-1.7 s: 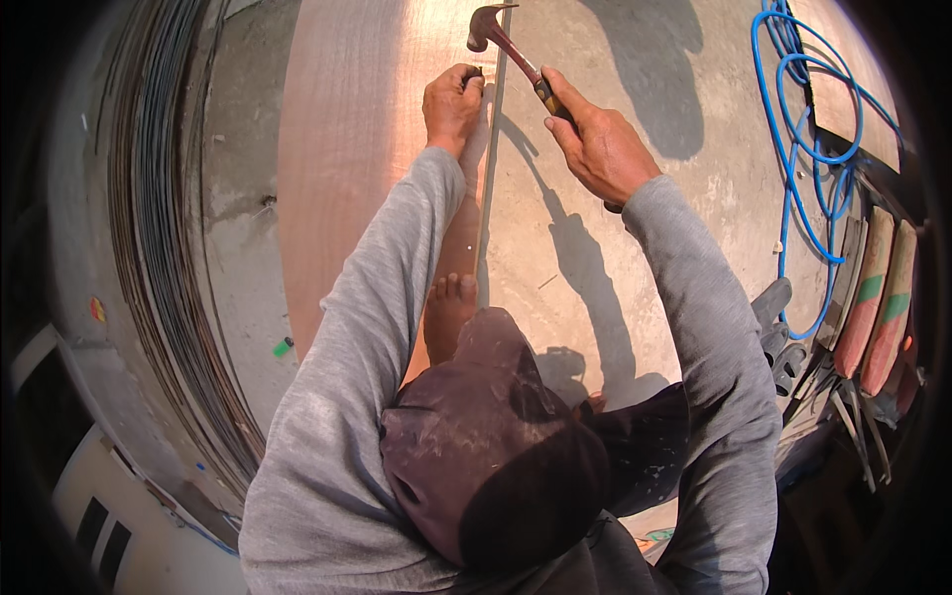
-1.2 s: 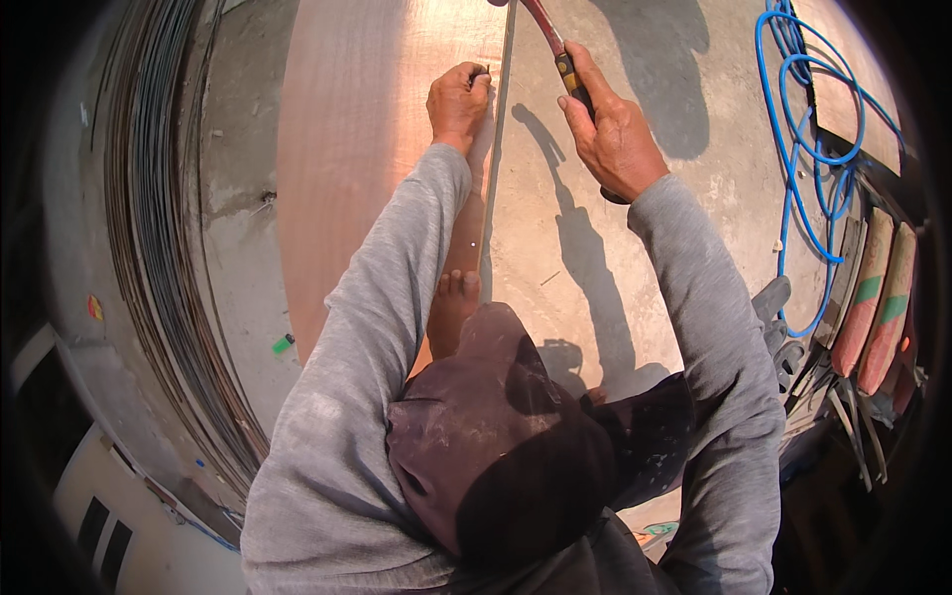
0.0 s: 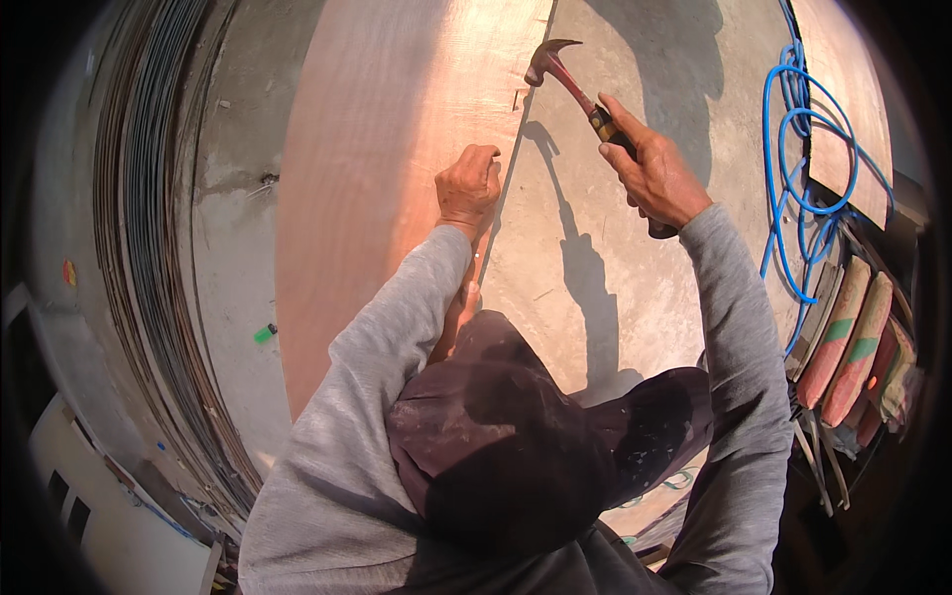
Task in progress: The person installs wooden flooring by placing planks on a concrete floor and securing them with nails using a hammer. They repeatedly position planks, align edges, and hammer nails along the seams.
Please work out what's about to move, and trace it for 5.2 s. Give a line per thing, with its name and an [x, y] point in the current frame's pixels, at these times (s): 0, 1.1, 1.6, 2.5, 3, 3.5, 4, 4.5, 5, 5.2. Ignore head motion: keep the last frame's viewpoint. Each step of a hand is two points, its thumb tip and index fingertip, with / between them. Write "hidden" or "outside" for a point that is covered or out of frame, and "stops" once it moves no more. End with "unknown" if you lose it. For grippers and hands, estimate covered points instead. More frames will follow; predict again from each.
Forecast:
red claw hammer with black and yellow grip: [583, 101] [572, 126] [593, 89] [654, 37] [548, 148] [624, 269] [635, 135] [603, 68] [548, 73] [542, 56]
small metal nail: hidden hidden hidden hidden hidden hidden hidden [516, 140] [519, 115] [551, 121]
left hand: [492, 165]/[495, 158] [502, 166]/[501, 170] [502, 168]/[502, 172] [501, 172]/[501, 172] [498, 171]/[502, 166] [537, 291]/[534, 282] [540, 293]/[534, 284] [520, 160]/[523, 161] [491, 117]/[496, 109] [505, 132]/[512, 128]
right hand: [603, 139]/[600, 92] [604, 155]/[600, 106] [612, 134]/[614, 88] [609, 140]/[638, 76] [585, 202]/[574, 147] [616, 311]/[627, 287] [587, 205]/[619, 158] [580, 143]/[598, 119] [517, 135]/[533, 124] [523, 129]/[536, 111]

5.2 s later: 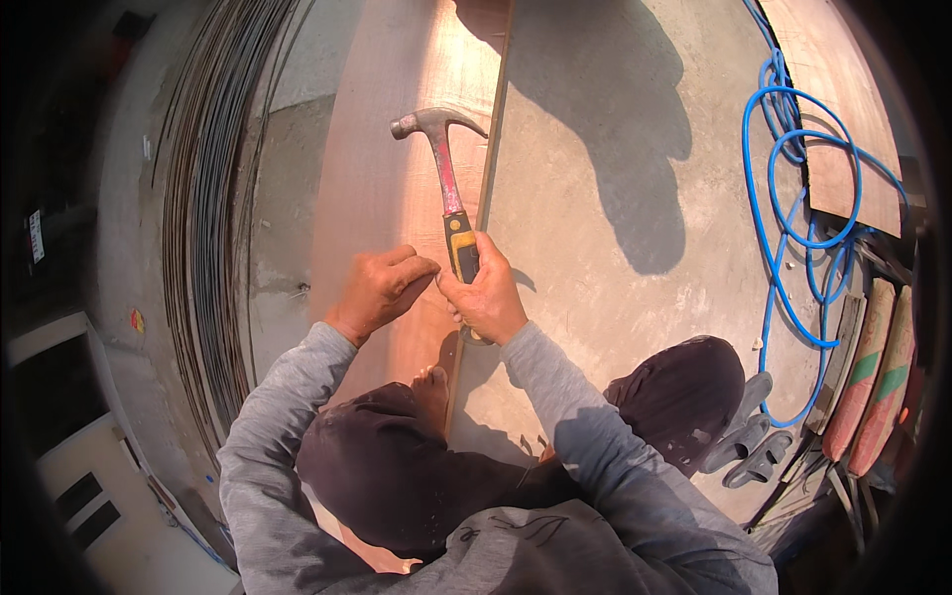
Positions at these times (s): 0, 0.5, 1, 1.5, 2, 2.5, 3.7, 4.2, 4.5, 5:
red claw hammer with black and yellow grip: [452, 202] [582, 176] [605, 215] [525, 92] [522, 94] [527, 91] [545, 32] [526, 106] [554, 75] [537, 122]
small metal nail: [440, 269] [464, 172] [480, 116] [483, 115] [483, 112] [485, 111] [488, 116] [488, 116] [488, 116] hidden
left hand: [429, 272]/[432, 269] [433, 182]/[433, 176] [473, 113]/[475, 112] [475, 113]/[477, 111] [479, 112]/[479, 110] [482, 115]/[482, 111] [486, 165]/[485, 161] [485, 164]/[484, 161] [486, 166]/[485, 161] [478, 160]/[474, 153]
right hand: [439, 268]/[454, 249] [561, 205]/[564, 212] [599, 247]/[603, 236] [542, 131]/[540, 93] [540, 129]/[533, 96] [543, 115]/[537, 83] [555, 96]/[553, 52] [550, 135]/[536, 92] [553, 139]/[536, 93] [551, 153]/[541, 115]

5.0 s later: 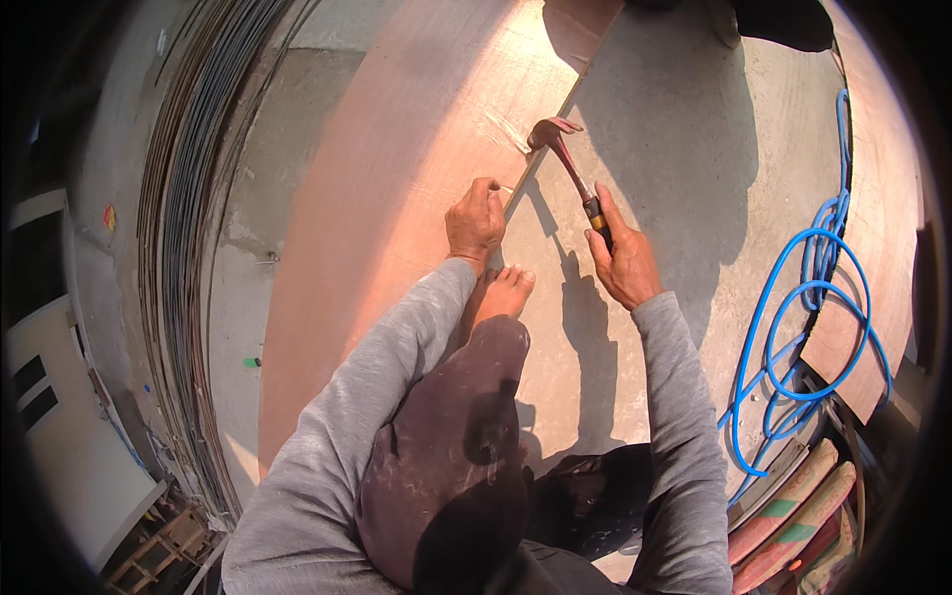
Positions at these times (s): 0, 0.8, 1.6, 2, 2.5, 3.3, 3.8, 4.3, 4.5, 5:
red claw hammer with black and yellow grip: [580, 187] [599, 207] [645, 208] [645, 213] [660, 29] [661, 17] [665, 13] [682, 22] [672, 10] [648, 42]
small metal nail: hidden hidden [584, 41] [593, 5] [603, 11] [602, 16] [610, 16] [610, 16] [610, 16] hidden
left hand: [498, 193]/[497, 183] [567, 228]/[568, 222] [578, 41]/[577, 37] [599, 8]/[595, 6] [609, 13]/[606, 11] [605, 17]/[602, 17] [584, 10]/[583, 4] stops
right hand: [580, 228]/[588, 181] [562, 253]/[580, 234] [633, 241]/[648, 225] [635, 248]/[651, 227] [663, 72]/[674, 38] [669, 43]/[672, 22] [667, 46]/[677, 17] [664, 58]/[671, 26] [670, 56]/[684, 20] [663, 87]/[666, 41]

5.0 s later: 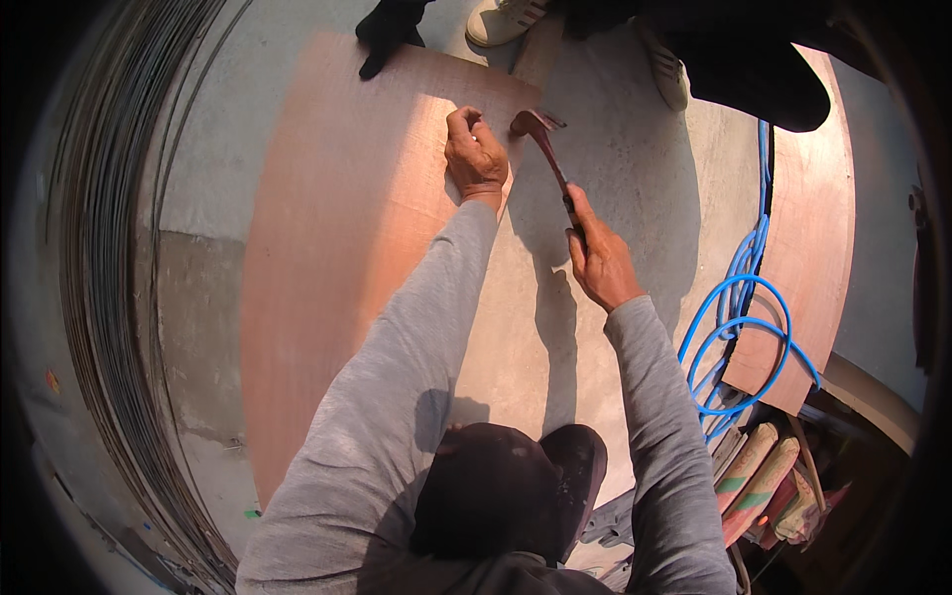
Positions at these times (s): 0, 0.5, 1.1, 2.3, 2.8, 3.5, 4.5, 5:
red claw hammer with black and yellow grip: [561, 178] [592, 196] [590, 276] [594, 264] [537, 244] [548, 235] [565, 234] [560, 229]
small metal nail: hidden hidden [519, 260] [452, 229] [452, 221] [465, 220] [465, 230] [465, 230]
left hand: [475, 122]/[472, 111] [475, 121]/[469, 105] [534, 261]/[518, 259] [458, 239]/[457, 231] [455, 234]/[453, 225] [466, 233]/[461, 226] [423, 257]/[425, 249] [420, 263]/[420, 254]
right hand: [577, 235]/[584, 179] [620, 252]/[618, 208] [592, 306]/[600, 298] [589, 303]/[590, 281] [560, 269]/[544, 224] [569, 264]/[549, 222] [572, 247]/[560, 198] [573, 257]/[556, 216]

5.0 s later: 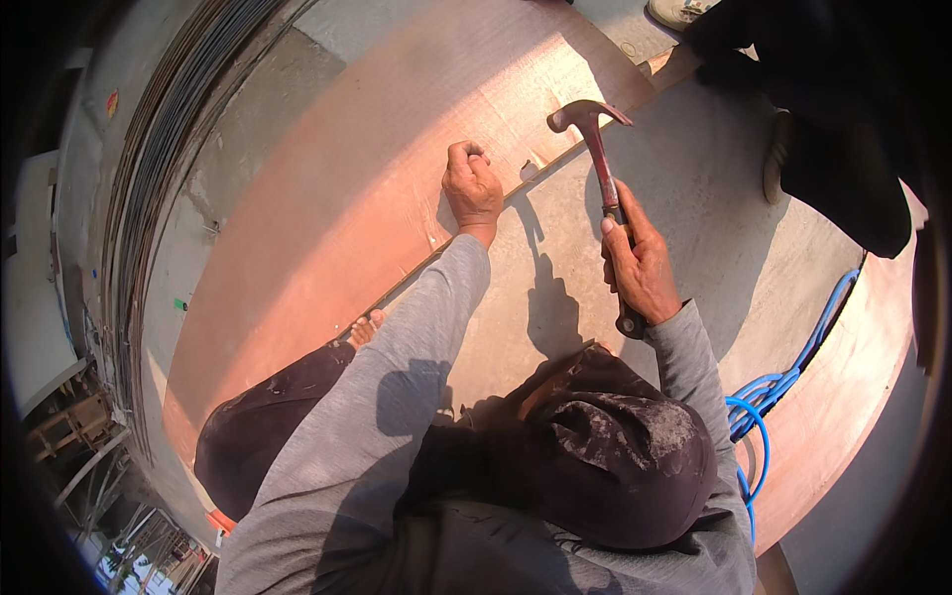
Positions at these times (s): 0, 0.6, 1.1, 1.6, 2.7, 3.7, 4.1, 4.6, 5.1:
red claw hammer with black and yellow grip: [607, 193] [581, 220] [594, 178] [582, 258] [585, 277] stops
long plywood sheet: [848, 384] [848, 384] [848, 384] [848, 384] [810, 442] [827, 400] [849, 410] [850, 403] [845, 410]
coiled blue hose: [759, 405] [759, 405] [759, 405] [759, 405] [759, 405] [759, 405] [759, 405] [759, 405] [658, 414]
left hand: [470, 158]/[475, 152] [459, 152]/[463, 146] [455, 152]/[458, 148] [448, 152]/[455, 147] [369, 53]/[373, 59] [513, 17]/[499, 19] [532, 16]/[519, 13] [673, 174]/[659, 167] [704, 358]/[685, 351]
right hand: [605, 220]/[609, 180] [581, 239]/[586, 202] [593, 230]/[610, 180] [590, 290]/[602, 258] [694, 543]/[701, 560] [695, 550]/[691, 558] [720, 565]/[726, 570] [748, 516]/[773, 527] [777, 535]/[795, 540]

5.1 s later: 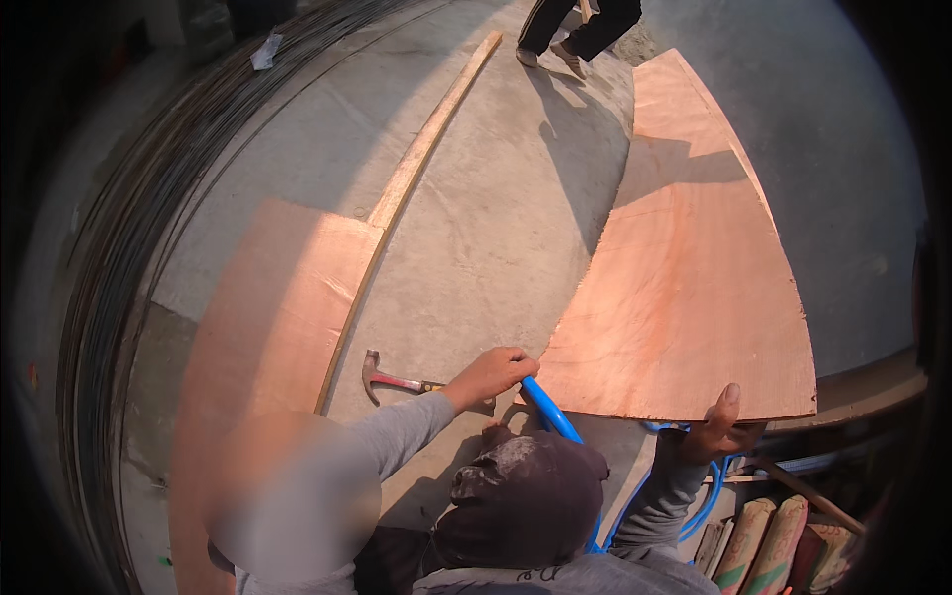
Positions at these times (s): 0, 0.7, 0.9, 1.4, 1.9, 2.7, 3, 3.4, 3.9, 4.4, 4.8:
red claw hammer with black and yellow grip: [416, 385] [416, 385] [416, 385] [416, 385] [416, 385] [417, 386] [441, 375] [565, 360] [559, 367] [577, 352] [577, 352]
long plywood sheet: [687, 268] [672, 248] [668, 266] [541, 181] [373, 166] [311, 158] [326, 151] [370, 130] [415, 117] [393, 166] [391, 179]
coiled blue hose: [565, 431] [668, 368] stops
left hand: [535, 366]/[528, 375] [490, 331]/[502, 342] [494, 353]/[493, 377] [458, 410]/[454, 396] [276, 310]/[269, 342] [248, 249]/[253, 273] [260, 229]/[264, 251] [287, 202]/[292, 216] [258, 171]/[258, 184] [278, 206]/[272, 205] [276, 207]/[269, 214]
right hand: [726, 391]/[760, 371] [709, 349]/[751, 332] [652, 366]/[706, 335] [458, 355]/[487, 344] [432, 368]/[436, 343] [449, 411]/[439, 384] [481, 390]/[477, 371] [588, 393]/[589, 372] [578, 401]/[584, 388] [494, 261]/[496, 265] [407, 231]/[412, 238]

